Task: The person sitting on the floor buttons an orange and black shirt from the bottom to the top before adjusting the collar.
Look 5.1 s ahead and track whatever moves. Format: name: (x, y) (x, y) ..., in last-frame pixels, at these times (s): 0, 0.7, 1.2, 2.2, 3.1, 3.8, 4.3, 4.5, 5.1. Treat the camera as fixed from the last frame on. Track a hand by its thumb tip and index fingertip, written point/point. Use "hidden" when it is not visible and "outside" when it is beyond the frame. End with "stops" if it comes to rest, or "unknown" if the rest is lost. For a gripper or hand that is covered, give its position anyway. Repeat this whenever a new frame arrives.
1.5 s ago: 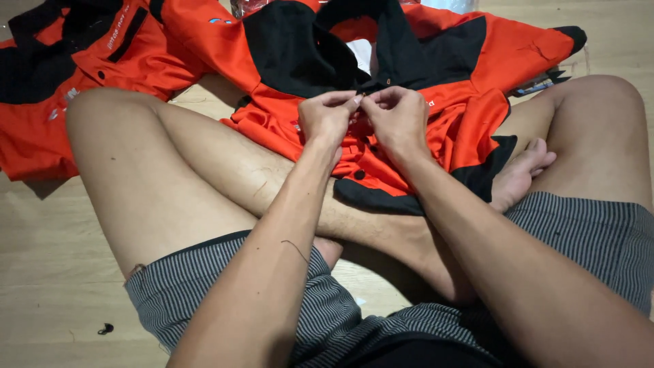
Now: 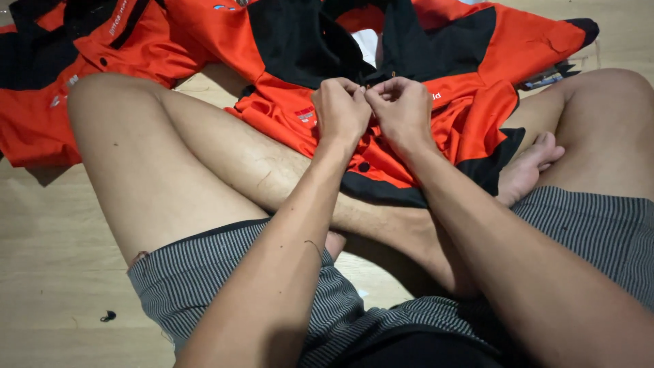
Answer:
left hand: (358, 91)/(364, 93) (366, 88)/(369, 86) (367, 93)/(369, 90) (367, 91)/(371, 84) (370, 87)/(374, 83) (374, 84)/(371, 82) (377, 76)/(376, 82) (377, 84)/(380, 94) (358, 14)/(368, 76)
right hand: (368, 96)/(371, 94) (367, 92)/(368, 94) (375, 85)/(375, 93) (372, 88)/(374, 87) (374, 86)/(374, 86) (379, 84)/(378, 85) (399, 81)/(398, 74) (416, 62)/(409, 61) (423, 67)/(423, 85)

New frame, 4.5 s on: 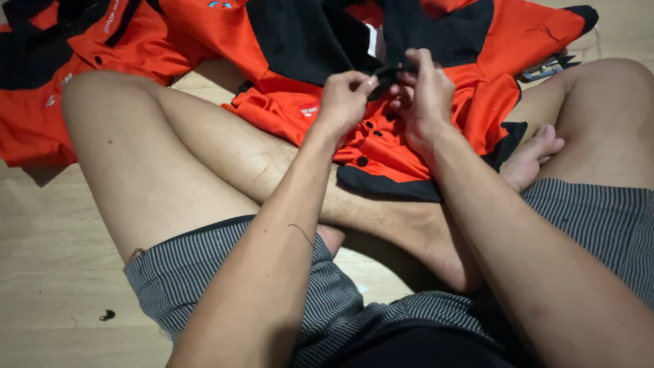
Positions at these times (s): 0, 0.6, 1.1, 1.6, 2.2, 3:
orange and black shirt: (373, 85) (375, 88) (376, 92) (376, 94) (372, 103) (367, 98)
left hand: (375, 77)/(378, 87) (354, 4)/(366, 68) (344, 60)/(326, 56) (356, 54)/(334, 44) (340, 53)/(339, 49) (339, 57)/(343, 53)
right hand: (414, 53)/(407, 53) (422, 59)/(422, 78) (414, 94)/(438, 67) (423, 39)/(427, 38) (415, 53)/(418, 46) (415, 50)/(414, 51)

